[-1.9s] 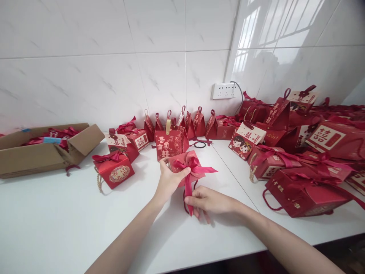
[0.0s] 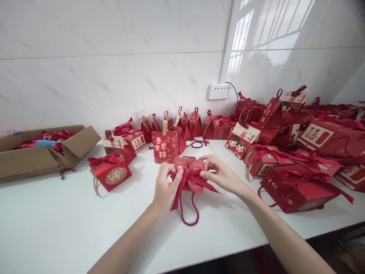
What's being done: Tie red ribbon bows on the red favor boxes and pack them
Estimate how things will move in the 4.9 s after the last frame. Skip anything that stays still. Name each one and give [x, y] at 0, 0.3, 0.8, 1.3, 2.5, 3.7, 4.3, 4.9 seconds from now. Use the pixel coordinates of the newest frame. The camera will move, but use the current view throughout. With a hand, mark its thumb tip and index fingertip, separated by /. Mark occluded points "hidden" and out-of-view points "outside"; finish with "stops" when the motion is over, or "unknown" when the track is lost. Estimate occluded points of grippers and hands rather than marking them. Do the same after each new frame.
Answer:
red favor box with red cord handles: [190, 174] [189, 176] [190, 175] [190, 174] [191, 174] outside hidden hidden
left hand: [179, 169]/[174, 176] [179, 170]/[174, 177] [175, 170]/[174, 169] [174, 169]/[173, 171] [175, 163]/[181, 162] [234, 186]/[232, 185] unknown
right hand: [199, 171]/[208, 174] [198, 173]/[206, 178] [201, 168]/[208, 177] [202, 168]/[208, 175] [204, 188]/[198, 153] outside unknown

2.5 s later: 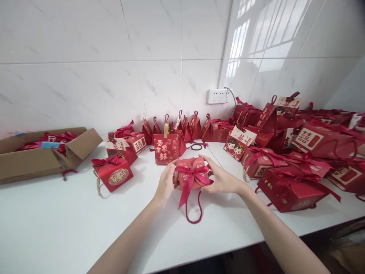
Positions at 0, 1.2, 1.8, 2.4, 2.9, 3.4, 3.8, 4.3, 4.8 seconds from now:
red favor box with red cord handles: [192, 174] outside hidden hidden hidden hidden hidden hidden hidden
left hand: [176, 163]/[181, 163] [231, 184]/[229, 184] unknown
right hand: [204, 188]/[198, 154] outside unknown

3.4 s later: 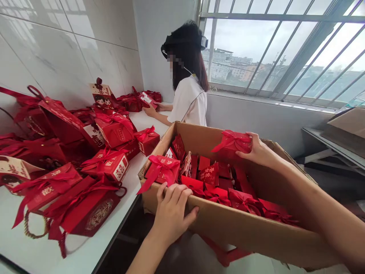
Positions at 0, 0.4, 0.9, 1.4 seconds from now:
red favor box with red cord handles: [235, 146] [239, 158] [246, 162] [207, 167]
left hand: [193, 202]/[191, 194] [193, 203]/[191, 194] [191, 203]/[191, 194] [194, 214]/[187, 183]
right hand: [236, 148]/[244, 134] [242, 158]/[244, 149] [251, 167]/[251, 152] [219, 178]/[216, 152]

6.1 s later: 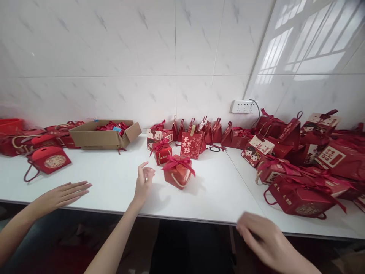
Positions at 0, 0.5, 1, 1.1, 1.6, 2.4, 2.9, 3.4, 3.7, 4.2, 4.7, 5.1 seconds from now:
orange-red patterned favor box with gold rope handles: [178, 172] [194, 166] [197, 165] [197, 165] [205, 173] [202, 169] stops
left hand: [154, 168]/[150, 162] [189, 155]/[189, 151] [193, 159]/[190, 153] [193, 158]/[190, 152] [199, 159]/[200, 161] [194, 156]/[191, 163] [193, 159]/[191, 163] [193, 158]/[190, 163] [192, 158]/[190, 161] [197, 162]/[203, 163] [199, 165]/[202, 166] [199, 165]/[202, 167]
right hand: [235, 210]/[237, 224] [200, 150]/[204, 160] [207, 165]/[215, 176] [209, 162]/[216, 176] [204, 151]/[206, 156] [211, 160]/[218, 162] [213, 159]/[215, 160] [202, 162]/[198, 162] [201, 164]/[199, 166] [217, 149]/[217, 161] [212, 167]/[222, 175] [217, 161]/[224, 175]

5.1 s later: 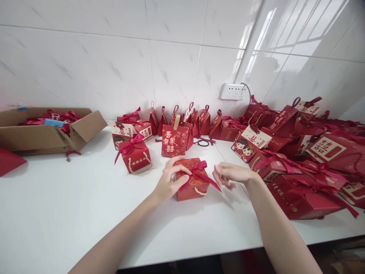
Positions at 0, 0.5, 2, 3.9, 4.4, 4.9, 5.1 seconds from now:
orange-red patterned favor box with gold rope handles: [191, 180] [191, 180] [188, 163] hidden hidden hidden hidden
left hand: [187, 176]/[190, 177] [176, 172]/[180, 177] [185, 181]/[185, 182] unknown
right hand: [212, 168]/[220, 185] [199, 164]/[206, 171] [192, 180]/[198, 149] unknown

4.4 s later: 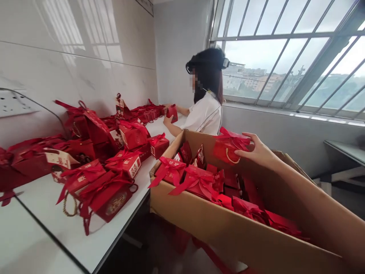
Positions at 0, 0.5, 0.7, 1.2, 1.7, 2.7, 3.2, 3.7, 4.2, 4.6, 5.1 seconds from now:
orange-red patterned favor box with gold rope handles: [231, 148] [242, 146] [241, 147] [229, 179] [228, 193] hidden hidden hidden hidden hidden hidden
right hand: [234, 151]/[241, 135] [242, 154]/[251, 135] [243, 155]/[251, 135] [240, 189]/[227, 159] [244, 209]/[220, 177] unknown

